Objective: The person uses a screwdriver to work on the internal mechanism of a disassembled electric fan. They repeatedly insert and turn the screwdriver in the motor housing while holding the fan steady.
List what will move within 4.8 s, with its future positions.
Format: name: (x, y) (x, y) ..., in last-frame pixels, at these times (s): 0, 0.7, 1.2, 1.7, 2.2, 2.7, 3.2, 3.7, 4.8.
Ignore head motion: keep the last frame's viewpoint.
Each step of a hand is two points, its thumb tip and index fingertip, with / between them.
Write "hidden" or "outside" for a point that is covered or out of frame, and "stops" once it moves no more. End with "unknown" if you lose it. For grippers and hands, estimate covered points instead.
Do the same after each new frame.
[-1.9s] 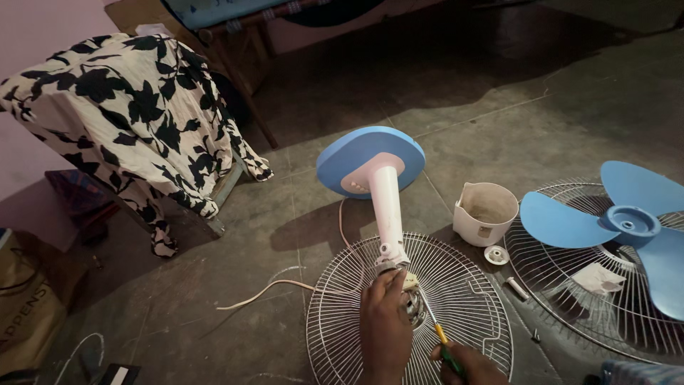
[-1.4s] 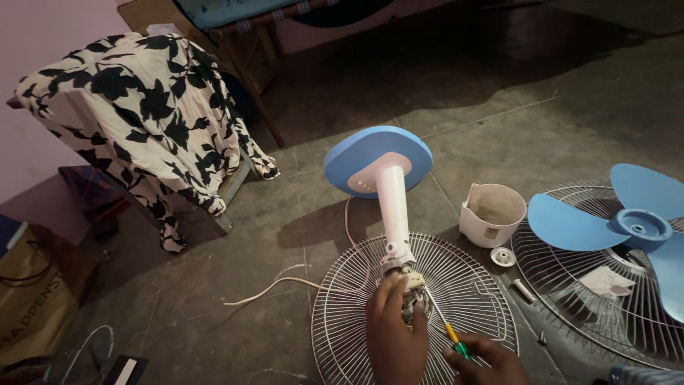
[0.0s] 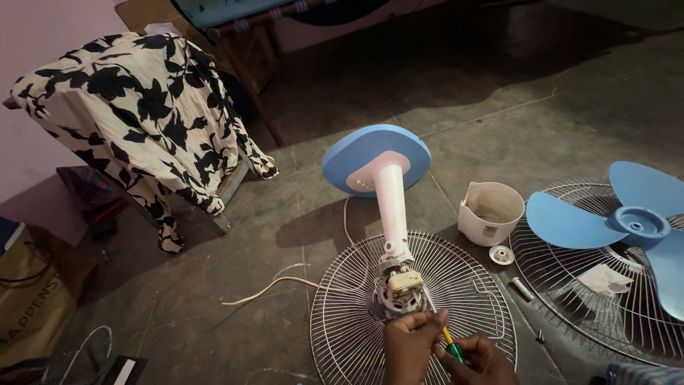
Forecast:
left hand: (443, 311)/(442, 324) (427, 308)/(443, 311) (444, 313)/(450, 326) (434, 306)/(450, 309) (442, 311)/(448, 316) (431, 307)/(443, 304) (434, 309)/(446, 313) (450, 314)/(450, 325) (434, 306)/(451, 316)
right hand: (441, 351)/(454, 348) (442, 343)/(438, 348) (442, 354)/(436, 348) (445, 349)/(446, 347) (449, 355)/(443, 333) (440, 348)/(442, 340) (461, 332)/(448, 347) (446, 343)/(444, 343) (456, 324)/(439, 333)

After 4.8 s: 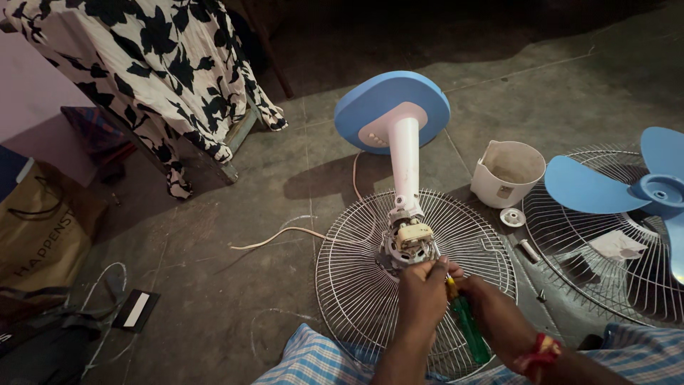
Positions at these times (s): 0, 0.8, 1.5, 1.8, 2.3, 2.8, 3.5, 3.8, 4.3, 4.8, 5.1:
green and yellow screwdriver: (455, 298) (457, 299) (459, 303) (452, 297) (459, 289) (476, 286) (515, 243) (512, 243) (502, 238) stops
left hand: (442, 258)/(457, 269) (444, 261)/(462, 275) (447, 261)/(454, 272) (439, 263)/(453, 275) (459, 258)/(449, 274) (432, 258)/(441, 271) (234, 248)/(239, 229) (23, 192)/(84, 183) (36, 202)/(103, 194) (57, 205)/(137, 193) (35, 312)/(169, 230)
right hand: (462, 277)/(444, 285) (464, 282)/(446, 296) (457, 283)/(455, 289) (461, 276)/(451, 291) (450, 294)/(452, 301) (473, 261)/(464, 276) (501, 223)/(492, 233) (498, 222)/(490, 234) (490, 219)/(483, 231) (487, 222)/(479, 232) (488, 224)/(479, 234)

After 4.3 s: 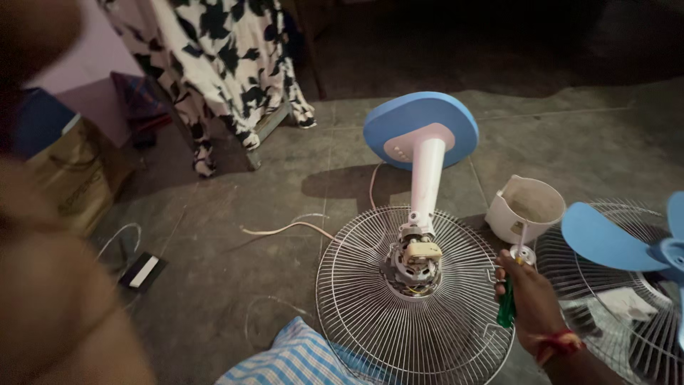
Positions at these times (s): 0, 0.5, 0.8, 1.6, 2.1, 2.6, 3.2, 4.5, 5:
green and yellow screwdriver: (513, 276) (511, 278) (511, 278) (454, 335) (482, 304) (450, 323) (448, 321) (449, 311) (445, 312)
left hand: (118, 162)/(164, 165) (130, 167)/(190, 169) (109, 254)/(218, 206) (423, 295)/(430, 306) (407, 293)/(394, 296) (424, 278)/(430, 283) (435, 291)/(432, 294) (424, 261)/(413, 241) (418, 269)/(409, 242)
right hand: (505, 255)/(495, 265) (501, 257)/(491, 266) (501, 259)/(491, 268) (445, 315)/(436, 326) (470, 284)/(466, 295) (452, 312)/(435, 325) (451, 311)/(439, 326) (448, 310)/(436, 322) (447, 304)/(431, 313)

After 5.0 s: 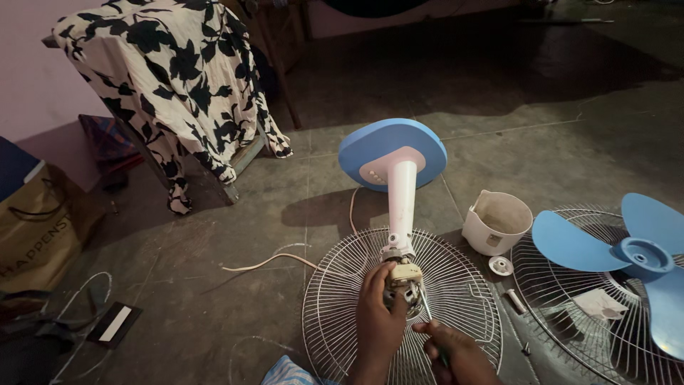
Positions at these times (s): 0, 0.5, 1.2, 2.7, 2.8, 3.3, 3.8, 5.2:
left hand: (402, 290)/(392, 263) (407, 296)/(395, 265) (433, 302)/(438, 310) (410, 291)/(394, 262) (402, 293)/(384, 278) (436, 311)/(439, 325) (427, 270)/(420, 252) (424, 283)/(414, 267)
right hand: (435, 322)/(420, 333) (424, 326)/(426, 329) (446, 335)/(430, 340) (450, 333)/(430, 341) (452, 333)/(435, 339) (434, 342)/(437, 340) (449, 332)/(432, 343) (438, 343)/(435, 334)

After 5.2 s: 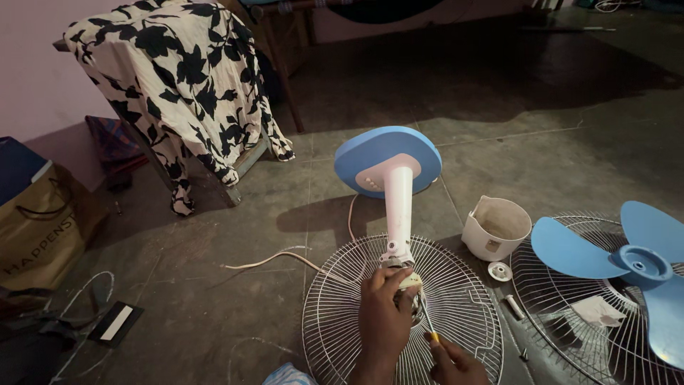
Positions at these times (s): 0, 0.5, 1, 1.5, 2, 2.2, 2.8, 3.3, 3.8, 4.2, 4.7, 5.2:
green and yellow screwdriver: (434, 336) (432, 350) (429, 347) (433, 346) (441, 342) (442, 346) (436, 344) (438, 344) (441, 341) (436, 343) stops
left hand: (420, 288)/(411, 272) (434, 331)/(429, 340) (427, 320)/(434, 331) (419, 307)/(403, 270) (405, 305)/(388, 296) (447, 332)/(445, 339) (431, 313)/(451, 325) (426, 283)/(421, 270) (417, 301)/(388, 282) (436, 323)/(439, 336) (441, 319)/(442, 336) (436, 320)/(443, 328)
right hand: (435, 348)/(432, 340) (433, 367)/(430, 337) (438, 353)/(423, 362) (435, 358)/(424, 379) (448, 362)/(451, 364) (445, 364)/(442, 355) (442, 364)/(436, 349) (445, 350)/(427, 367) (439, 357)/(444, 351) (432, 364)/(444, 352) (433, 357)/(435, 355) (437, 362)/(432, 351)

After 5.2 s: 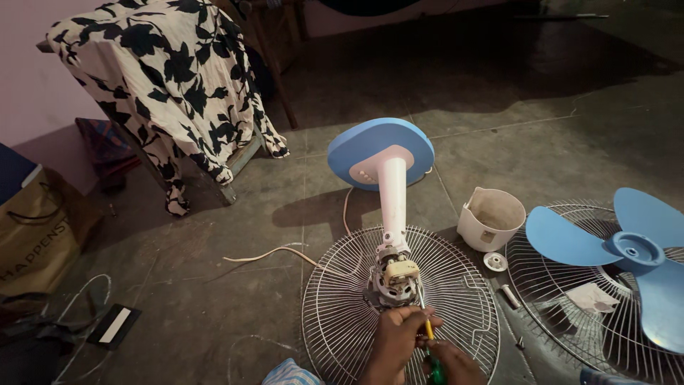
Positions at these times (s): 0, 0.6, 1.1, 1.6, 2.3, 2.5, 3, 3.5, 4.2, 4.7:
green and yellow screwdriver: (430, 335) (424, 340) (418, 343) (418, 339) (413, 347) (412, 347) (423, 353) (427, 362) (388, 378) (391, 376)
left hand: (428, 310)/(436, 318) (421, 316)/(430, 316) (416, 314)/(424, 320) (414, 313)/(424, 317) (416, 317)/(422, 320) (417, 315)/(424, 318) (429, 327)/(432, 326) (437, 330)/(436, 343) outside/(437, 372) outside/(453, 352)
right hand: (432, 351)/(427, 341) (443, 303)/(444, 302) (415, 286)/(417, 290) (417, 292)/(415, 281) (420, 294)/(418, 285) (420, 292)/(421, 289) (514, 303)/(524, 311) (520, 332)/(527, 331) (484, 335)/(505, 331) (478, 281)/(487, 310)

